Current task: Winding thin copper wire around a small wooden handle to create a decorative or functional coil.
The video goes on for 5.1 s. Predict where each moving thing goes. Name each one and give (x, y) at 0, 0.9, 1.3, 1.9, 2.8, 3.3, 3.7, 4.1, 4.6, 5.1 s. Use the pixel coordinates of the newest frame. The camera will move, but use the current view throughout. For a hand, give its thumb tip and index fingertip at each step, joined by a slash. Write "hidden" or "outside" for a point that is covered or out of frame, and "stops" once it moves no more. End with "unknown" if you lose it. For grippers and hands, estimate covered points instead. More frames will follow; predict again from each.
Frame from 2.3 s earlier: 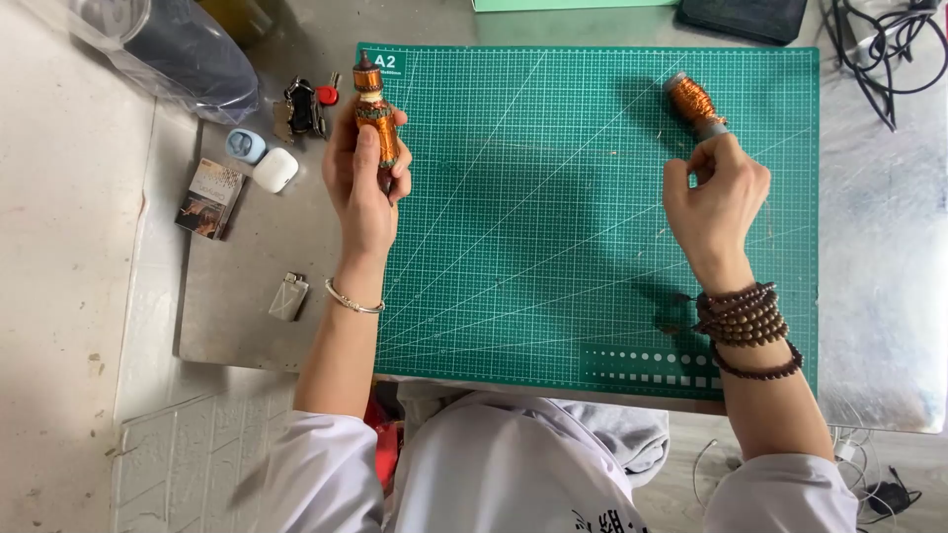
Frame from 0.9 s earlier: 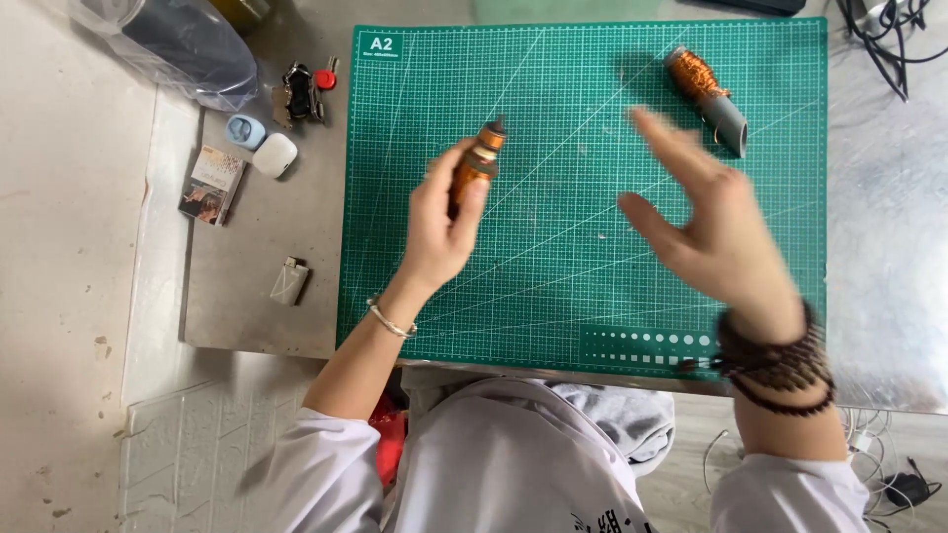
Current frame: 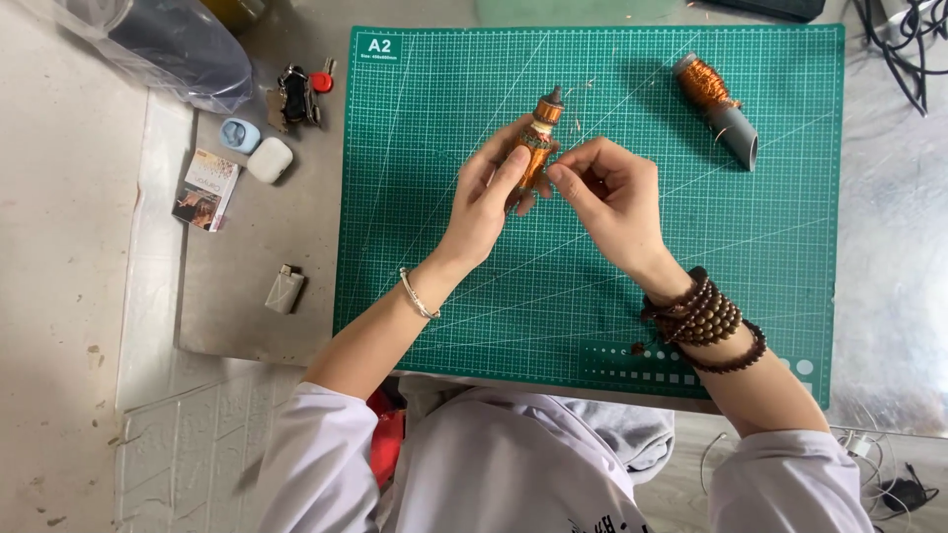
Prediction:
copper-wound spindle with pointed tip: (533, 151) (532, 168) (526, 168) (525, 173) (526, 177) (528, 174) (536, 168) (529, 169) stops
left hand: (522, 154)/(539, 121) (517, 169)/(535, 145) (509, 163)/(532, 139) (512, 170)/(535, 140) (507, 164)/(536, 152) (524, 180)/(548, 156) (521, 176)/(538, 148) (520, 175)/(541, 141) stops
right hand: (539, 164)/(540, 171) (543, 172)/(542, 179) (537, 168)/(537, 177) (542, 174)/(543, 185) stops

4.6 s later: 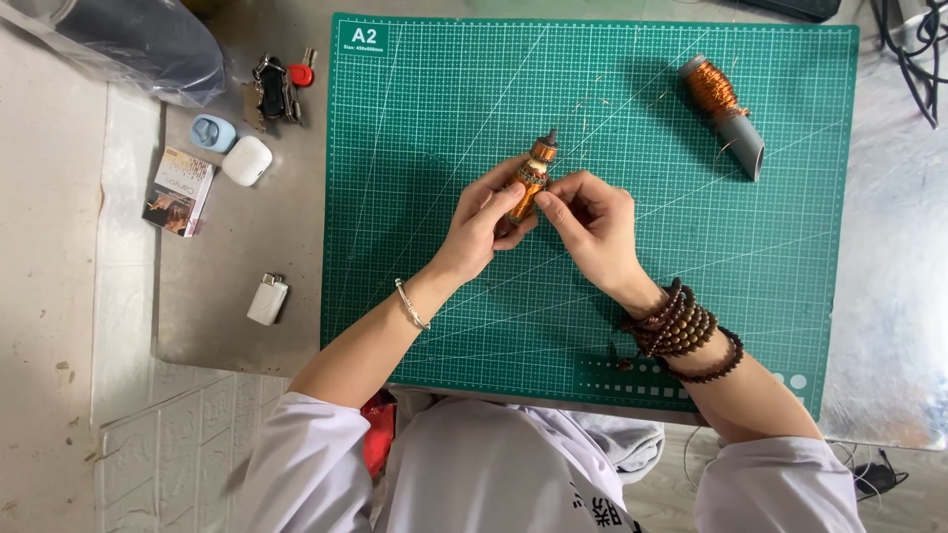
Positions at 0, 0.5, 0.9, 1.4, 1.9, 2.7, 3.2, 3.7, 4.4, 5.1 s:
left hand: (519, 188)/(544, 156) (517, 180)/(538, 152) (505, 174)/(535, 149) (506, 178)/(536, 148) (509, 190)/(540, 153) (509, 194)/(536, 165) (510, 195)/(540, 168) (514, 186)/(541, 150) (509, 193)/(537, 162) (518, 189)/(541, 154)

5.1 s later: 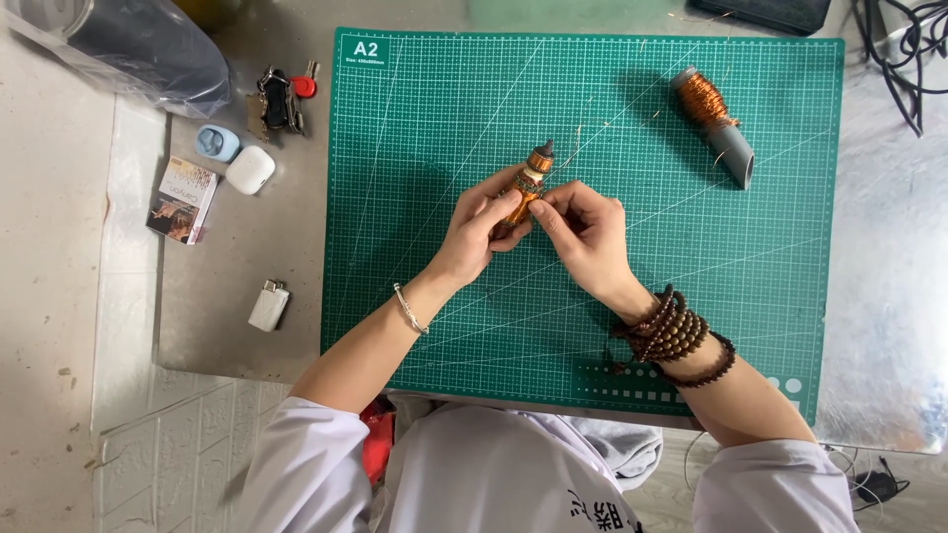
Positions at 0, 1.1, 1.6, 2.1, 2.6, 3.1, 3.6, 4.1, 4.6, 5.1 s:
left hand: (517, 197)/(539, 163) (515, 189)/(536, 160) (522, 195)/(541, 164) (506, 189)/(531, 167) (504, 189)/(531, 167) (499, 187)/(529, 164) (513, 191)/(536, 164) (512, 203)/(535, 171) (513, 206)/(537, 177) (516, 198)/(536, 166)

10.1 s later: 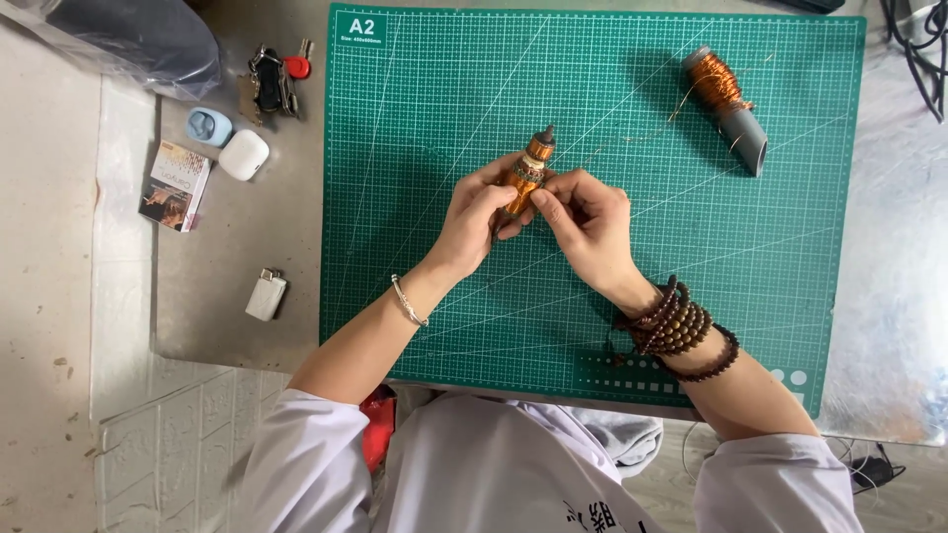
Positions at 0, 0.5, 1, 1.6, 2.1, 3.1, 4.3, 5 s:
left hand: (515, 188)/(539, 158) (510, 191)/(539, 159) (511, 190)/(538, 159) (514, 175)/(536, 146) (505, 168)/(534, 148) (521, 178)/(534, 149) (519, 193)/(542, 159) (513, 186)/(542, 155)

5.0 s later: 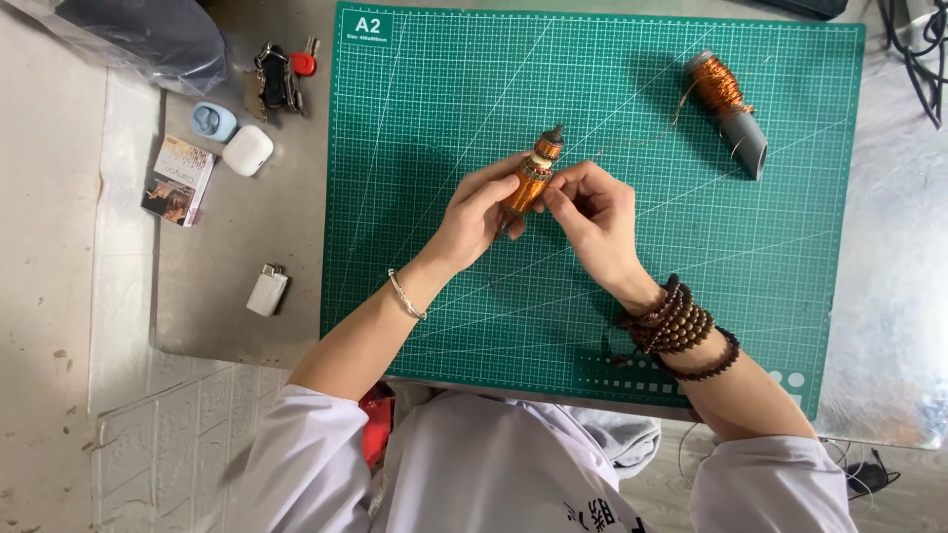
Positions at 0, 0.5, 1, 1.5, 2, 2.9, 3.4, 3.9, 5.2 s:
right hand: (545, 189)/(541, 189) (543, 198)/(538, 199) (541, 187)/(535, 194) (544, 183)/(537, 188) (547, 185)/(543, 188) (550, 190)/(543, 195) (550, 189)/(542, 198) (552, 185)/(542, 195) (562, 190)/(555, 204)

